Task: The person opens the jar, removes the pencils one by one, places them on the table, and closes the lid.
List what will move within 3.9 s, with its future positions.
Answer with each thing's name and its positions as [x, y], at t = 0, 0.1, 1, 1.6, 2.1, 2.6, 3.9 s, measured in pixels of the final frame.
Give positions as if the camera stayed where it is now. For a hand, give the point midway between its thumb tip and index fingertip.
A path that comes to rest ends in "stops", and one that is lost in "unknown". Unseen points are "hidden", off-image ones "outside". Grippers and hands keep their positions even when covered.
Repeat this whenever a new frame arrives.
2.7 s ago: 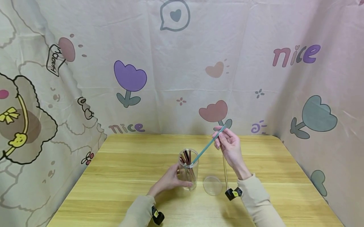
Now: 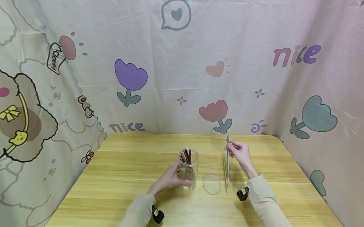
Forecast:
teal pencil: [228, 161] [228, 162] [229, 167] [229, 170] [229, 170] stops
right hand: [224, 143] [224, 144] [225, 151] [224, 154] [223, 156] [224, 158] [223, 160]

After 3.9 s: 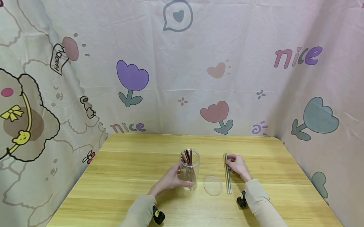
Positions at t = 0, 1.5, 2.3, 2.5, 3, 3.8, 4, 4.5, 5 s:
right hand: [224, 161] [223, 161] [223, 159] [223, 157] [217, 151] [206, 148] [204, 149] [198, 151] [193, 151]

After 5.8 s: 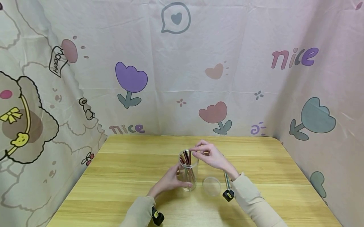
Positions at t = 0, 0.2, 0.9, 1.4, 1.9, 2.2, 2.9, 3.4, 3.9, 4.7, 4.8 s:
red pencil: [190, 168] [190, 168] [190, 169] [190, 169] [191, 169] [193, 168] [194, 165] [196, 160] [204, 151] [214, 143] [215, 143]
right hand: [188, 154] [188, 154] [188, 159] [187, 159] [187, 155] [190, 150] [196, 146] [201, 141] [209, 139] [226, 131] [227, 130]

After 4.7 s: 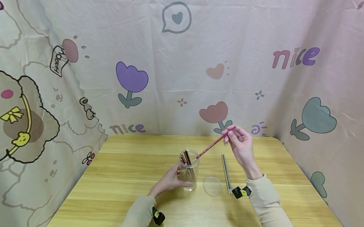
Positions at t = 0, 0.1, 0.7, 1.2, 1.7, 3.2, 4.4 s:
red pencil: [214, 143] [216, 143] [225, 142] [228, 151] [231, 159] [232, 172] [231, 173]
right hand: [226, 131] [228, 130] [236, 126] [230, 130] [229, 137] [227, 155] [225, 158]

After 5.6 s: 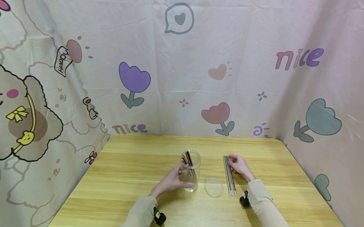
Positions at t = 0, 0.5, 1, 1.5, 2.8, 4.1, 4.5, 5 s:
right hand: [226, 161] [226, 162] [226, 163] [225, 164] [225, 162] [209, 151] [200, 153] [189, 153]

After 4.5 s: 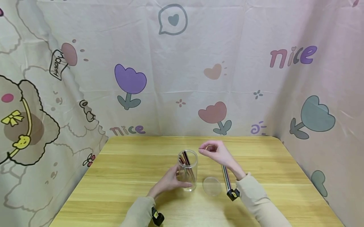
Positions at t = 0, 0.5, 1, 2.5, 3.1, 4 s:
black pencil: [190, 168] [190, 168] [190, 168] [191, 168] [191, 167] [194, 160]
right hand: [196, 152] [186, 153] [183, 154] [184, 159] [187, 153] [197, 144]

